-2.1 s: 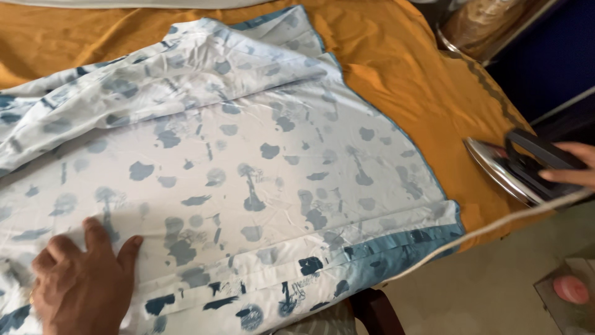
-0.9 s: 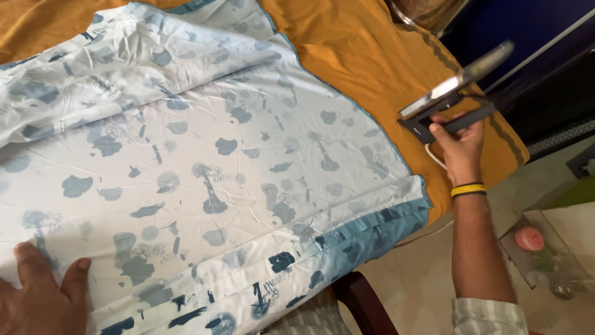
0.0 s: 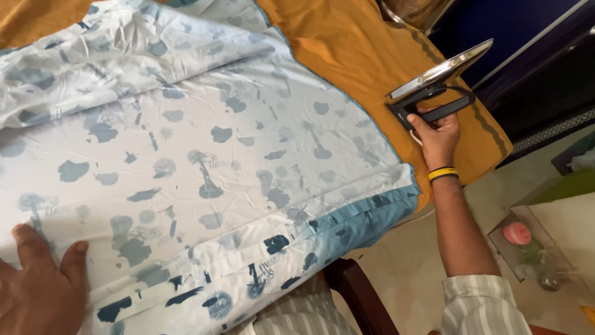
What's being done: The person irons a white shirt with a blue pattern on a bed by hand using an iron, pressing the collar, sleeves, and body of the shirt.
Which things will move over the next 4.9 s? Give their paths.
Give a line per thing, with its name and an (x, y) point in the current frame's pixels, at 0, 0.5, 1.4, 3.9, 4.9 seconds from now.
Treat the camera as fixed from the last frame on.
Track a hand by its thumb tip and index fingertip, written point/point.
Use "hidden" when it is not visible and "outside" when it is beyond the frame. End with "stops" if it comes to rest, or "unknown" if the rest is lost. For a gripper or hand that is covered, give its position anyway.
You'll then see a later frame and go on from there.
white shirt with blue pattern: (186, 158) (186, 158) (186, 158) (180, 189) (192, 177)
left hand: (79, 250)/(12, 237) (75, 252)/(7, 242) (113, 150)/(81, 113) (68, 265)/(41, 253) (209, 225)/(186, 225)
right hand: (412, 117)/(425, 113) (462, 119)/(475, 117) (296, 103)/(303, 73) (387, 148)/(393, 137) (363, 152)/(366, 130)

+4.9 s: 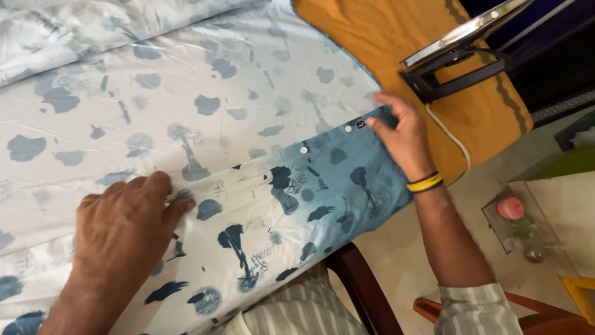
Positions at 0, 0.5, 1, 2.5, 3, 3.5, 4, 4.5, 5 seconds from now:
white shirt with blue pattern: (167, 149) (164, 153) (117, 201) (88, 219) (76, 220) (51, 249) (142, 186) (162, 164) (162, 164)
left hand: (190, 205)/(163, 205) (187, 206)/(148, 207) (107, 227)/(67, 238) outside outside unknown
right hand: (369, 121)/(374, 96) (367, 150)/(366, 131) (357, 147)/(360, 124) (130, 229)/(124, 206) (126, 233)/(141, 217) outside outside outside outside

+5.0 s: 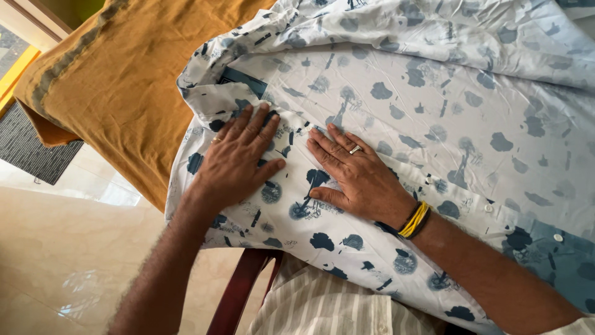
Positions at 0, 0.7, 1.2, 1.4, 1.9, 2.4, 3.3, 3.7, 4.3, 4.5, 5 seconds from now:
black and chrome clothes iron: hidden outside outside outside outside outside outside outside outside outside (585, 258)
white shirt with blue pattern: (404, 154) (404, 154) (404, 154) (404, 154) (430, 158) (450, 156) (592, 146) stops
left hand: (285, 159)/(276, 116) (310, 148)/(279, 109) (422, 239)/(443, 181) (402, 217)/(417, 166) (386, 164)/(376, 146) (386, 152)/(369, 151) (422, 222)/(439, 190) (460, 265)/(478, 221) (430, 228)/(442, 184) (414, 222)/(423, 179) (376, 208)/(381, 164)
right hand: (312, 197)/(313, 140) (512, 292)/(504, 253) outside outside outside outside outside outside outside outside outside

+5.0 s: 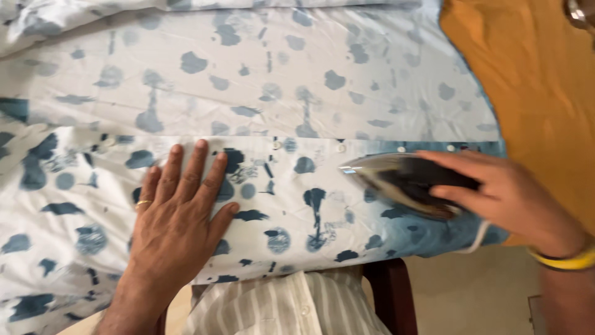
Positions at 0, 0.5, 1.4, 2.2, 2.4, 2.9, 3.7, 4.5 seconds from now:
black and chrome clothes iron: (409, 184) (351, 217) (291, 196) (179, 257) (127, 202) (29, 216) outside outside
white shirt with blue pattern: (251, 130) (251, 130) (223, 132) (223, 133) (220, 126) (225, 126) (220, 129) (226, 118)
left hand: (236, 205)/(220, 155) (68, 209)/(29, 184) outside outside outside outside outside outside
right hand: (445, 195)/(430, 159) (390, 224)/(374, 177) (346, 192)/(327, 160) (231, 244)/(195, 209) (163, 200)/(131, 156) (38, 221)/outside outside outside

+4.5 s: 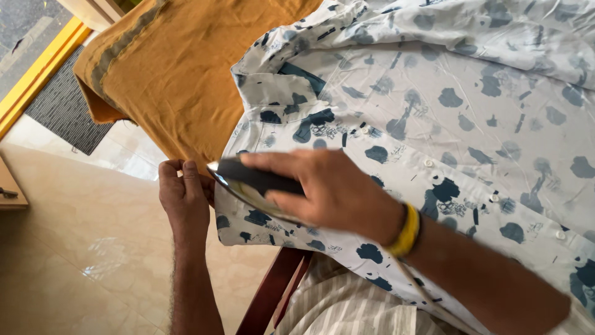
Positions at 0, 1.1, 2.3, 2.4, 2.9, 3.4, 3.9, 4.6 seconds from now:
black and chrome clothes iron: (260, 188) (408, 219) (441, 213) (434, 208) (409, 172) (415, 173) (517, 287) (585, 334)
left hand: (189, 161)/(191, 166) (313, 155)/(325, 131) (354, 161)/(358, 132) (350, 159)/(357, 133) (348, 162)/(355, 136) (347, 161)/(357, 138) (420, 219)/(409, 158) (473, 253)/(473, 185)
right hand: (267, 199)/(245, 158) (433, 235)/(413, 189) (458, 231)/(471, 173) (438, 237)/(456, 168) (419, 188)/(435, 126) (421, 185)/(438, 119) (542, 322)/(540, 255) outside

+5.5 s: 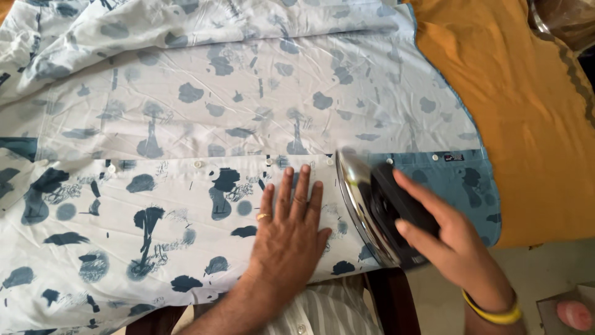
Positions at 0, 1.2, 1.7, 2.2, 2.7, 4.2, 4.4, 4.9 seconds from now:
black and chrome clothes iron: (383, 209) (448, 181) (506, 190) (544, 259) outside outside stops
left hand: (328, 228)/(319, 180) (379, 210)/(383, 166) (413, 214)/(421, 172) (420, 220)/(429, 173) (423, 217)/(425, 165) (440, 232)/(439, 166) (437, 228)/(436, 166) (444, 228)/(448, 169)
right hand: (402, 227)/(399, 178) (456, 201)/(455, 156) (508, 203)/(512, 158) (553, 272)/(575, 228) outside (448, 184)/(460, 155) (498, 157)/(508, 140) outside

